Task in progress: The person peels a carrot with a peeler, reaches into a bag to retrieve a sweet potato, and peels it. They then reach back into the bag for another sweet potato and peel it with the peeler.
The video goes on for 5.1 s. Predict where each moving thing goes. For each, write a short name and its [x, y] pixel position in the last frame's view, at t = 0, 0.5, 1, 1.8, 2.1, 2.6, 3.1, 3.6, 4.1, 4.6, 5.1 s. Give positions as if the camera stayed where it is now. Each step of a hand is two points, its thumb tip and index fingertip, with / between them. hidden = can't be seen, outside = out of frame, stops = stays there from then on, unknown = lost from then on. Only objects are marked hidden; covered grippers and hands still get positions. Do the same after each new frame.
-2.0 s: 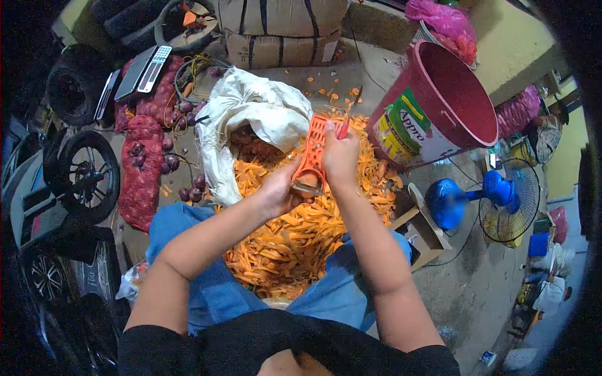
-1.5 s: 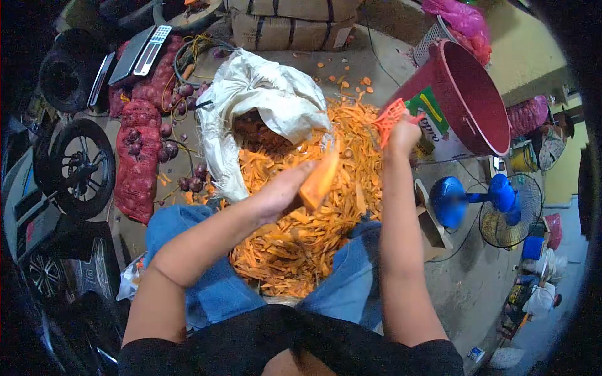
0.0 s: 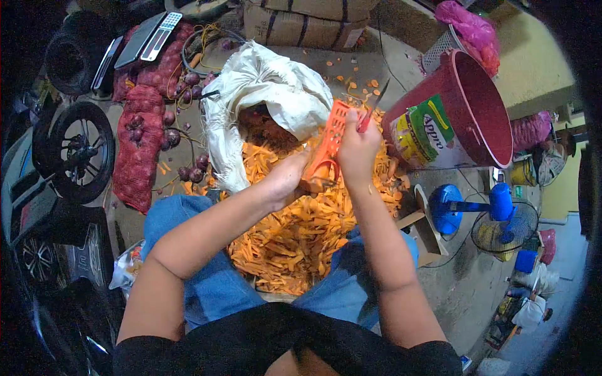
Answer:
orange plastic peeler: [330, 141] [363, 122] [395, 123] [326, 142] [394, 125] [336, 163] [341, 128] [340, 129] [323, 138] [355, 122] [368, 119]
red-handled knife: [366, 118] [402, 109] [428, 121] [361, 118] [426, 117] [334, 130] [379, 102] [373, 113] [362, 112] [394, 107] [404, 110]
tapered carrot: [315, 175] [311, 165] [318, 176] [317, 177] [311, 162] [299, 139] [306, 150] [318, 170] [313, 171] [311, 161] [311, 160]
left hand: [312, 149]/[327, 163] [306, 147]/[323, 162] [314, 156]/[325, 173] [315, 149]/[331, 163] [311, 145]/[322, 157] [300, 123]/[309, 126] [299, 131]/[319, 142] [316, 148]/[331, 158] [311, 140]/[326, 154] stops
right hand: [351, 111]/[346, 120] [389, 99]/[376, 102] [409, 109]/[401, 112] [348, 112]/[344, 119] [410, 109]/[402, 116] [335, 140]/[335, 141] [357, 102]/[348, 114] [361, 103]/[356, 114] [344, 106]/[339, 114] [374, 98]/[364, 106] [387, 100]/[378, 107]

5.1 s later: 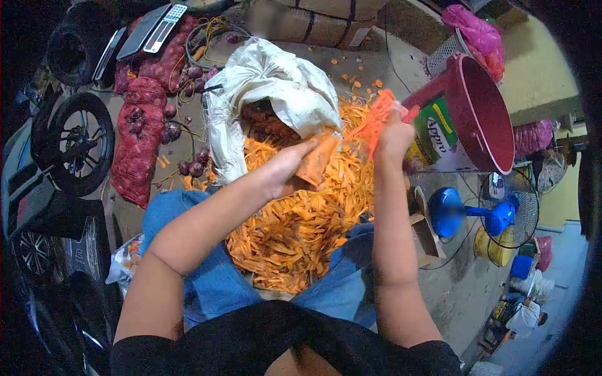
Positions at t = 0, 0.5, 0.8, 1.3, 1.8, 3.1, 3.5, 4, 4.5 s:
orange plastic peeler: [375, 120] [387, 120] [326, 143] [325, 140] [342, 132] [334, 138] [334, 140] [358, 125] [340, 168]
red-handled knife: [412, 114] [419, 117] [363, 114] [364, 116] [390, 108] [372, 115] [379, 114] [397, 109] [338, 132]
tapered carrot: [317, 160] [326, 175] [317, 175] [316, 173] [318, 170] [322, 173] [317, 166] [317, 160] [315, 135]
left hand: [313, 141]/[329, 152] [325, 151]/[341, 165] [315, 140]/[332, 149] [315, 140]/[333, 152] [316, 144]/[333, 154] [317, 141]/[334, 155] [315, 142]/[331, 154] [326, 138]/[330, 153] [316, 146]/[311, 126]
right hand: [396, 102]/[387, 109] [404, 105]/[396, 111] [347, 110]/[343, 118] [351, 109]/[344, 117] [370, 103]/[361, 108] [350, 108]/[347, 115] [357, 106]/[352, 115] [382, 101]/[375, 112] [338, 145]/[338, 141]

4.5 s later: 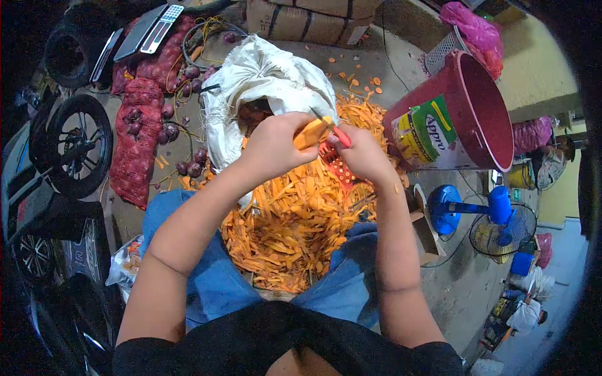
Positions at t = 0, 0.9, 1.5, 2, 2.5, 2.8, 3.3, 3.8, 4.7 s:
orange plastic peeler: [338, 166] [321, 156] [325, 165] [321, 166] [333, 162] [327, 148] [470, 122] [389, 185] [380, 180]
red-handled knife: [335, 131] [328, 118] [322, 130] [323, 130] [338, 129] [353, 107] [505, 127] hidden hidden
tapered carrot: [311, 133] [303, 116] [306, 115] [306, 121] [304, 132] [299, 135] [478, 90] hidden hidden
left hand: [313, 145]/[308, 125] [304, 134]/[301, 111] [314, 137]/[310, 116] [314, 143]/[310, 123] [317, 151]/[315, 125] [297, 150]/[292, 126] [316, 155]/[317, 119] [314, 164]/[314, 146] [287, 158]/[283, 148]
right hand: [336, 144]/[335, 140] [326, 130]/[329, 120] [333, 144]/[335, 136] [320, 140]/[323, 139] [325, 135]/[327, 139] [328, 117]/[320, 120] [494, 108]/[480, 96] [391, 171]/[394, 174] [384, 167]/[388, 169]

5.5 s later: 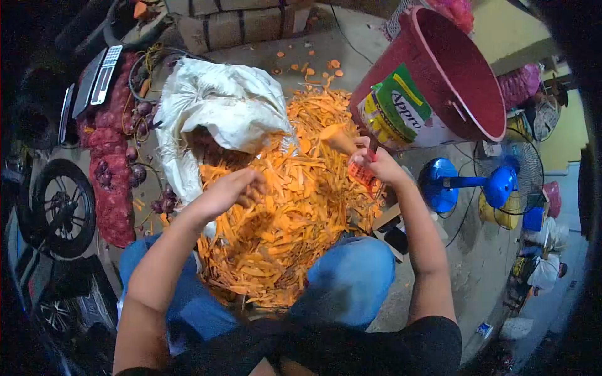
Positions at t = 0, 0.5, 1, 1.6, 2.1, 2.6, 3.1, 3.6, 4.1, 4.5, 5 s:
orange plastic peeler: [362, 174] [337, 254] [325, 233] [253, 195] [240, 204] [247, 197] [250, 183] [246, 196] [246, 186] [245, 198] [246, 188]
red-handled knife: [373, 148] [394, 199] [365, 203] [293, 145] [277, 155] [284, 158] [295, 143] [281, 156] [294, 146] [287, 158] [295, 147]
thick carrot: [339, 140] [264, 265] [274, 257] [250, 237] [246, 235] [245, 235] [240, 225] [246, 237] [241, 228] [247, 236] [235, 230]
left hand: [255, 174]/[261, 185] [261, 249]/[284, 258] [265, 241]/[288, 246] [236, 205]/[260, 208] [227, 200]/[252, 204] [228, 207]/[254, 206] [232, 198]/[256, 201] [235, 205]/[257, 208] [231, 197]/[256, 203] [235, 203]/[257, 207] [225, 201]/[248, 207]
right hand: [356, 159]/[355, 149] [318, 231]/[317, 227] [336, 205]/[325, 207] [257, 155]/[254, 162] [243, 163]/[241, 169] [257, 161]/[261, 163] [264, 146]/[268, 150] [257, 161]/[256, 161] [260, 150]/[260, 160] [259, 165]/[261, 170] [263, 150]/[258, 166]

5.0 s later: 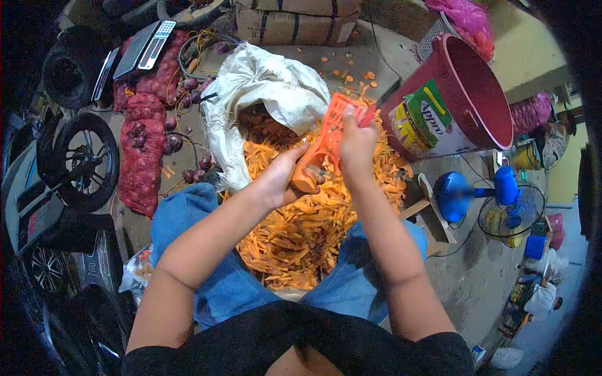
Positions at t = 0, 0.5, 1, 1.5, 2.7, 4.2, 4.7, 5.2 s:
orange plastic peeler: [330, 133] [329, 138] [332, 134] [350, 128] [364, 117] [325, 132] [324, 138] [325, 137]
red-handled knife: [373, 109] [367, 115] [374, 110] [391, 113] [395, 111] [369, 108] [368, 115] [365, 114]
thick carrot: [308, 172] [314, 181] [310, 173] [314, 167] [322, 181] [303, 167] [312, 173] [313, 173]
left hand: [306, 144]/[324, 153] [314, 153]/[331, 162] [311, 144]/[326, 155] [314, 140]/[335, 153] [319, 155]/[335, 170] [305, 138]/[323, 144] [309, 144]/[326, 151] [310, 143]/[328, 150]
right hand: [351, 106]/[343, 119] [351, 111]/[345, 117] [350, 105]/[343, 113] [374, 103]/[362, 112] [387, 101]/[382, 108] [344, 102]/[341, 104] [343, 107]/[338, 109] [342, 109]/[340, 113]

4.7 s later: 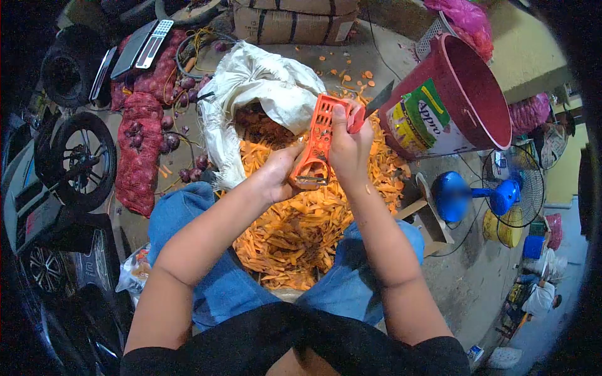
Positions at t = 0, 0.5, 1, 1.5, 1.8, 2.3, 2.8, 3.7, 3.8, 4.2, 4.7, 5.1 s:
orange plastic peeler: [319, 137] [320, 136] [339, 119] [319, 138] [367, 115] [315, 138] [381, 116] [328, 133] [315, 140] [367, 114] [377, 112] [352, 117]
red-handled knife: [363, 114] [360, 112] [381, 103] [357, 115] [394, 109] [359, 112] [411, 112] [373, 106] [354, 111] [405, 106] [412, 107] [389, 105]
thick carrot: [307, 172] [308, 172] [305, 168] [310, 174] [315, 181] [307, 172] [325, 188] [311, 173] [310, 174] [317, 168] [321, 174] [317, 176]
left hand: [304, 143]/[322, 150] [305, 142]/[323, 150] [301, 143]/[321, 151] [301, 141]/[321, 147] [311, 158]/[329, 164] [304, 136]/[325, 143] [325, 166]/[341, 179] [308, 138]/[326, 149] [306, 136]/[326, 149] [315, 144]/[333, 159] [324, 153]/[336, 174] [319, 150]/[334, 166]
right hand: [338, 106]/[333, 107] [337, 107]/[336, 111] [360, 98]/[353, 108] [338, 110]/[334, 114] [382, 99]/[378, 110] [334, 107]/[329, 110] [395, 103]/[388, 111] [351, 102]/[348, 109] [335, 108]/[334, 110] [387, 95]/[378, 103] [394, 95]/[388, 100] [373, 96]/[368, 101]

